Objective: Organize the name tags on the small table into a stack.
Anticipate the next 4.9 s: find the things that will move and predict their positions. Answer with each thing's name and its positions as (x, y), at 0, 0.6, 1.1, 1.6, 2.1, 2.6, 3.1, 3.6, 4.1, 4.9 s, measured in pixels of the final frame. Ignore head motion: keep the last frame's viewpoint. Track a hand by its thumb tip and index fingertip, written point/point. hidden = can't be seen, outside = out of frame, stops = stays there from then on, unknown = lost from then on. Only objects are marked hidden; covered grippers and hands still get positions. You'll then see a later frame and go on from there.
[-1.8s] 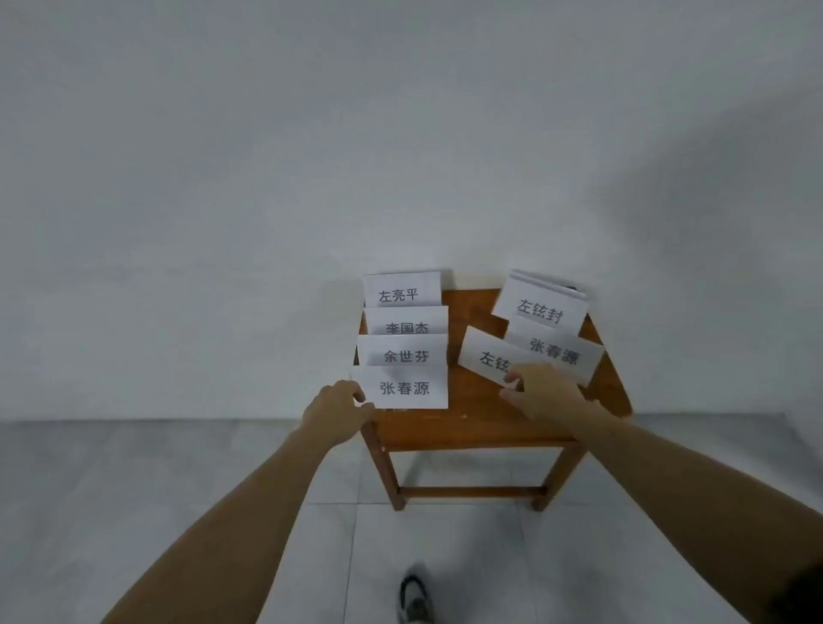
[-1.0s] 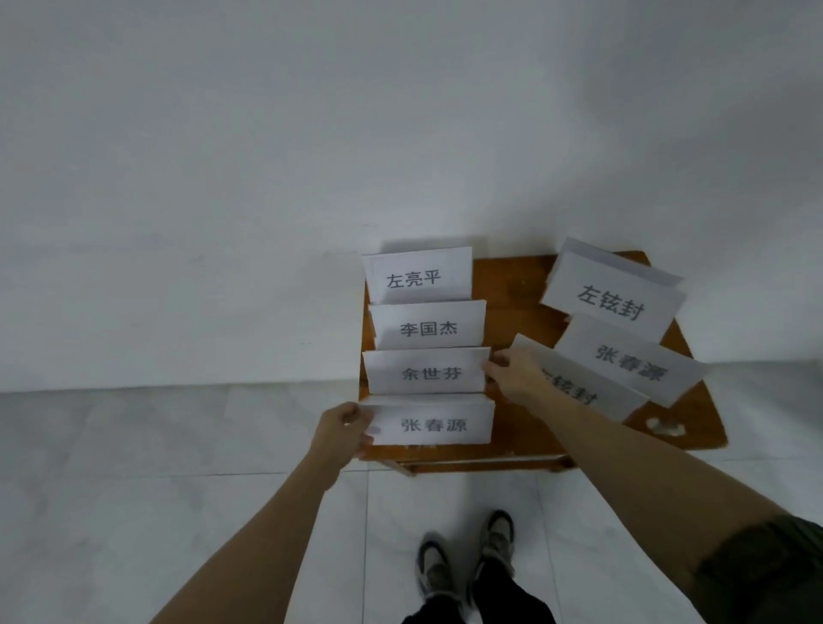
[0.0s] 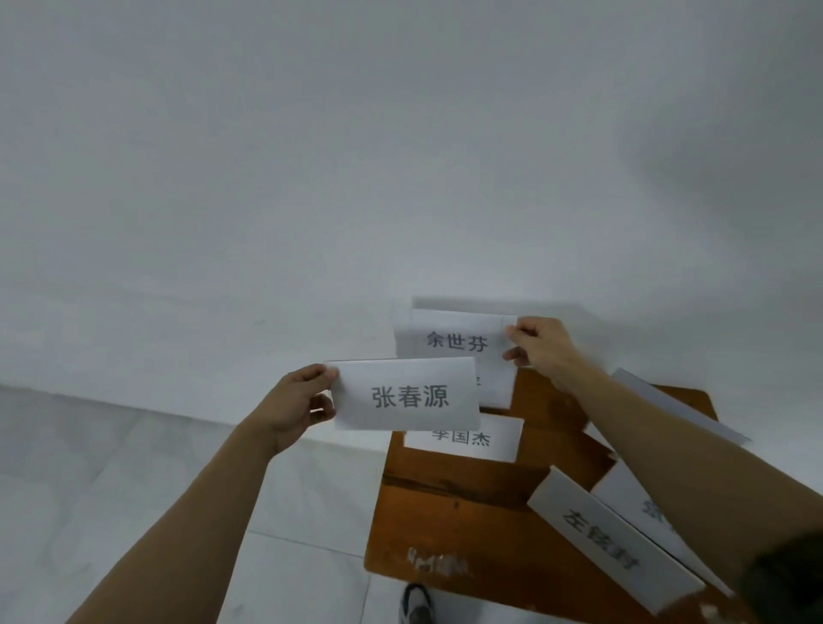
white name tag 张春源: (405, 395) (448, 345) (473, 369) (469, 373) (469, 373) (469, 373) hidden hidden hidden hidden
white name tag 余世芬: (455, 338) (459, 378) hidden hidden hidden hidden hidden hidden hidden hidden
white name tag 李国杰: (464, 439) (464, 439) (464, 439) (464, 439) (462, 427) (488, 346) (465, 365) hidden hidden hidden
white name tag 左铉封: (608, 540) (608, 540) (608, 540) (608, 540) (608, 540) (598, 533) (588, 463) (467, 347) (462, 360) (462, 360)
white name tag 张春源: (649, 512) (649, 512) (649, 512) (649, 512) (649, 512) (649, 512) (649, 512) (649, 512) (649, 512) (676, 522)
left hand: (336, 372)/(346, 377) (390, 315)/(396, 320) (423, 339)/(429, 347) (401, 399)/(399, 403) (420, 405)/(423, 406) (432, 324)/(439, 328) (416, 341)/(417, 347) (402, 369)/(406, 349) (406, 383)/(406, 385) (622, 471)/(613, 459)
right hand: (511, 331)/(507, 340) (525, 368)/(523, 382) (554, 410)/(557, 405) (587, 429)/(587, 432) (661, 551)/(703, 558) (674, 562)/(666, 564) (679, 489)/(661, 491) (534, 323)/(524, 338) (526, 339)/(538, 363) (766, 476)/(767, 491)

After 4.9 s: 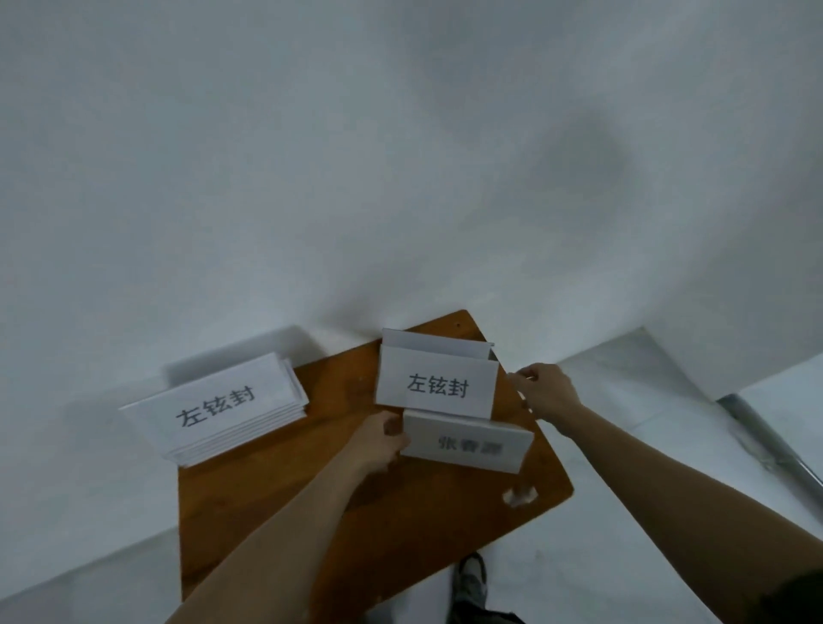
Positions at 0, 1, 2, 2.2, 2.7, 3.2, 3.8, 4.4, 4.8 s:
white name tag 张春源: (468, 444) (320, 354) (220, 401) hidden hidden hidden hidden hidden hidden
white name tag 左铉封: (437, 383) (435, 391) (219, 358) (198, 384) (210, 393) (210, 393) (210, 393) (210, 393) hidden
white name tag 左亮平: (436, 344) (436, 344) (436, 344) (436, 344) (436, 344) (436, 344) (419, 335) (211, 342) (185, 388)
left hand: (408, 433)/(403, 422) (219, 358)/(229, 367) (133, 420)/(126, 408) (140, 448)/(135, 421) (199, 488)/(206, 501) (326, 390)/(319, 366) (312, 387)/(306, 361) (120, 421)/(101, 404) (119, 434)/(113, 405)
right hand: (506, 373)/(514, 381) (473, 361)/(477, 378) (283, 297)/(280, 320) (248, 320)/(254, 345) (310, 332)/(337, 355) (477, 328)/(491, 353) (468, 294)/(465, 316) (277, 267)/(277, 297) (234, 318)/(247, 348)

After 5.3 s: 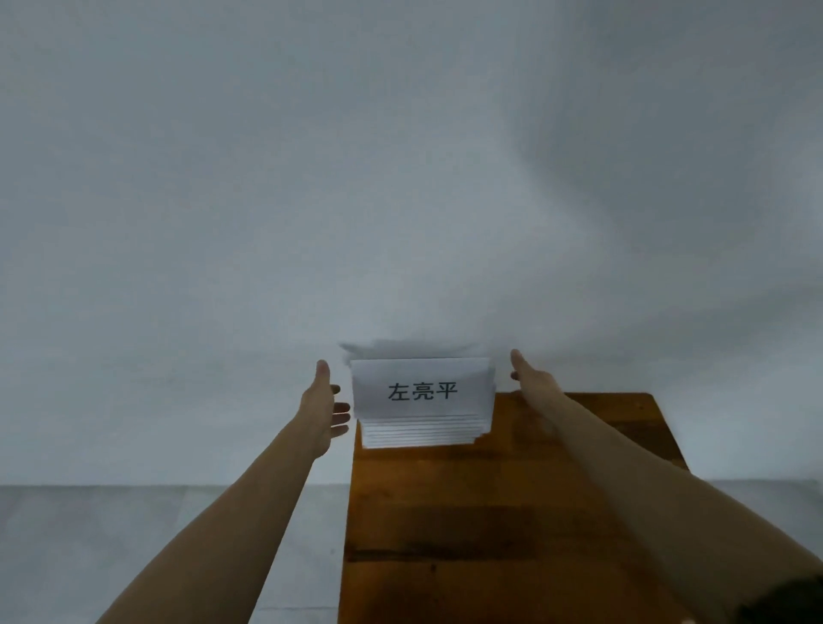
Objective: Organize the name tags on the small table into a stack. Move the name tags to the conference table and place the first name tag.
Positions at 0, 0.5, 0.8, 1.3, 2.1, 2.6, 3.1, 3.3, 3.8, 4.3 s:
white name tag 左亮平: (422, 390) (426, 390) (431, 392) (400, 429) hidden hidden hidden hidden hidden hidden
left hand: (324, 363)/(344, 391) (362, 352)/(390, 382) (368, 355)/(390, 377) (311, 419)/(346, 435) unknown
right hand: (512, 347)/(512, 377) (480, 353)/(451, 388) (498, 354)/(447, 383) (463, 356)/(420, 408) unknown

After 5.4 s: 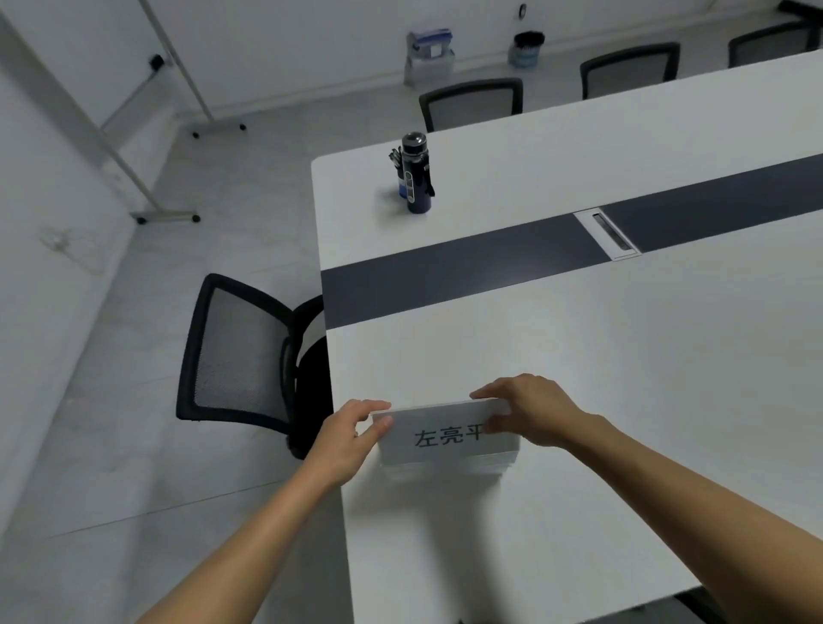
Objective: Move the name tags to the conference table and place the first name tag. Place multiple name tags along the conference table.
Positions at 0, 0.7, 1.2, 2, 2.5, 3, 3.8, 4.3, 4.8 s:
white name tag 左亮平: (447, 434) (402, 324) (418, 287) (465, 279) (467, 279) (491, 269) stops
left hand: (390, 416)/(392, 403) (267, 339)/(271, 348) (290, 314)/(290, 316) (388, 283)/(384, 263) (385, 291)/(383, 272) (385, 291)/(383, 273) (385, 287)/(383, 271) (381, 324)/(388, 322) (392, 440)/(420, 403)
right hand: (479, 421)/(470, 390) (403, 339)/(414, 331) (412, 293)/(430, 288) (463, 279)/(476, 278) (467, 273)/(488, 269) (490, 264)/(504, 265) (505, 267)/(533, 260) (494, 350)/(520, 352) (520, 431)/(543, 422)

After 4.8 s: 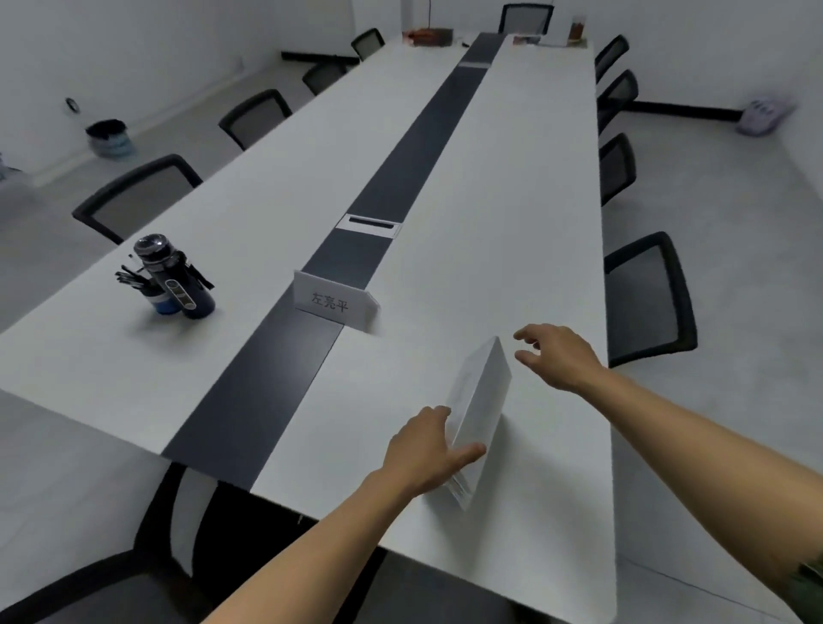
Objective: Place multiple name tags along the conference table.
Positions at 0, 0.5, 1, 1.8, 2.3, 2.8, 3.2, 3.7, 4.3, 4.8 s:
white name tag 张春源: hidden hidden (484, 423) (488, 363) (657, 275) outside (774, 190) (692, 147) (580, 150) (516, 164)
white name tag 左铉封: (478, 412) (465, 409) (443, 419) (390, 330) (541, 263) (690, 235) (656, 207) (611, 181) (558, 197) (507, 190)
left hand: (483, 446)/(451, 411) (457, 416)/(445, 420) (423, 425)/(415, 426) (358, 351)/(354, 351) (524, 273)/(517, 274) (688, 233)/(679, 235) (655, 200)/(646, 204) (614, 171)/(608, 175) (567, 191)/(568, 190) (514, 185)/(510, 185)
right hand: (519, 351)/(516, 335) (502, 379)/(464, 330) (504, 395)/(462, 371) (526, 337)/(513, 328) (699, 281)/(698, 275) outside (804, 194)/(811, 194) (717, 143)/(716, 144) (600, 137)/(597, 138) (531, 148)/(527, 151)

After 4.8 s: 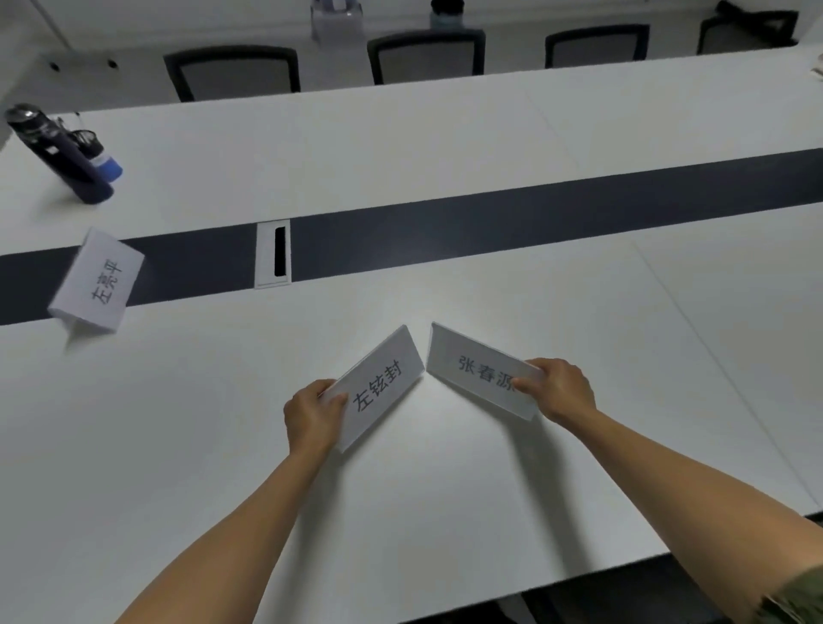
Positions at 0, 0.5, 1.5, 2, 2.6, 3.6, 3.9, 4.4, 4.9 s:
white name tag 张春源: (485, 372) (480, 363) (480, 356) (480, 356) (480, 356) (480, 356) (480, 356) (480, 356) (486, 362)
white name tag 左铉封: (374, 387) (370, 382) (330, 382) (251, 351) stops
left hand: (340, 395)/(345, 389) (329, 399)/(319, 383) (125, 486)/(103, 466) (126, 489)/(108, 473) (120, 485)/(109, 474) (178, 492)/(176, 478) (337, 478)/(331, 448) (458, 432)/(446, 395) (465, 341)/(466, 312)
right hand: (517, 379)/(517, 375) (512, 369)/(514, 352) (312, 381)/(311, 361) (228, 347)/(231, 327) (233, 334)/(242, 328) (392, 411)/(394, 396) (576, 468)/(570, 449) (724, 480)/(719, 452) (682, 440)/(704, 386)

